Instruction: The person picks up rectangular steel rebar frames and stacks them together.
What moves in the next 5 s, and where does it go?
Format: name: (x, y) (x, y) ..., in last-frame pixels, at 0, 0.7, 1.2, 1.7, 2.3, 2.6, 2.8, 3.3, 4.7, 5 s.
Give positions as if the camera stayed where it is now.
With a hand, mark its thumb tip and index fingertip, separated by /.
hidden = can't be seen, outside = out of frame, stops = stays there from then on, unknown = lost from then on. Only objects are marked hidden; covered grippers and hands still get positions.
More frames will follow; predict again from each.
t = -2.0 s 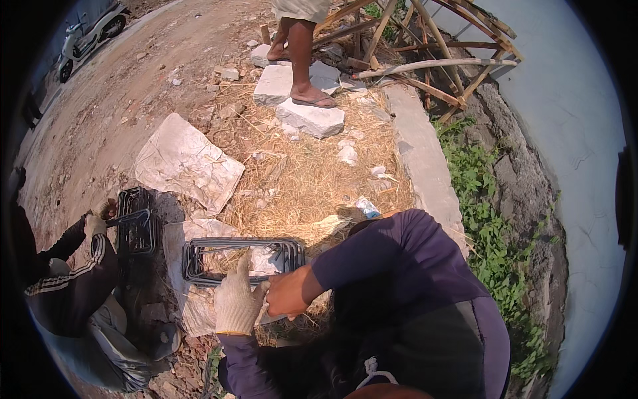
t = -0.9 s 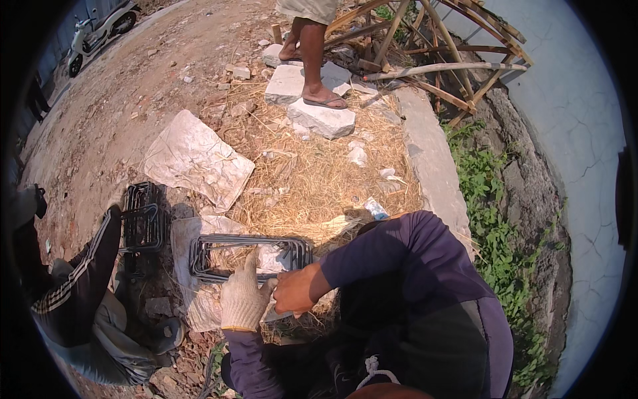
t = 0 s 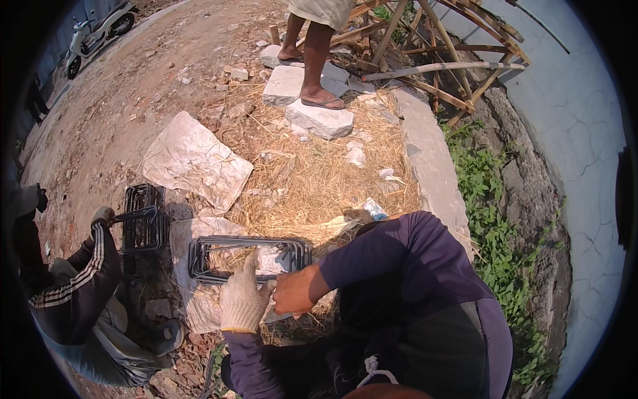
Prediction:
left hand: (271, 286)/(251, 252) (270, 286)/(252, 252) (270, 286)/(250, 253) (271, 285)/(251, 253) (271, 286)/(252, 253) (271, 287)/(252, 254) (270, 287)/(252, 253) (271, 287)/(252, 254) (276, 278)/(256, 265) (283, 275)/(263, 264)
right hand: (299, 317)/(291, 306) (298, 318)/(290, 307) (298, 317)/(291, 306) (298, 317)/(291, 307) (299, 317)/(291, 307) (299, 318)/(291, 307) (299, 318)/(291, 306) (299, 318)/(291, 307) (304, 311)/(290, 308) (308, 309)/(295, 305)

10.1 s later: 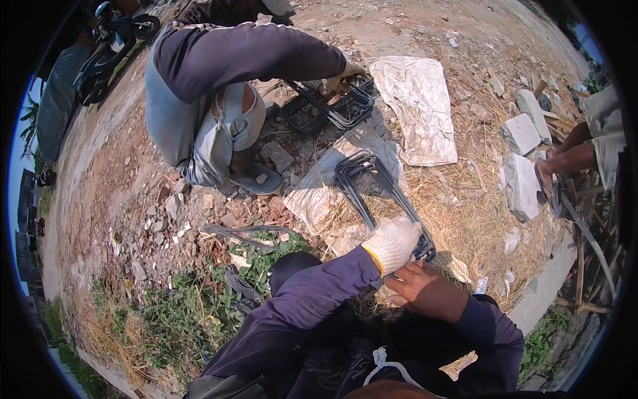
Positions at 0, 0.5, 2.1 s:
left hand: (408, 251)/(411, 229) (406, 250)/(410, 229) (408, 283)/(396, 264)
right hand: (391, 299)/(390, 283) (391, 302)/(388, 280) (383, 333)/(386, 323)

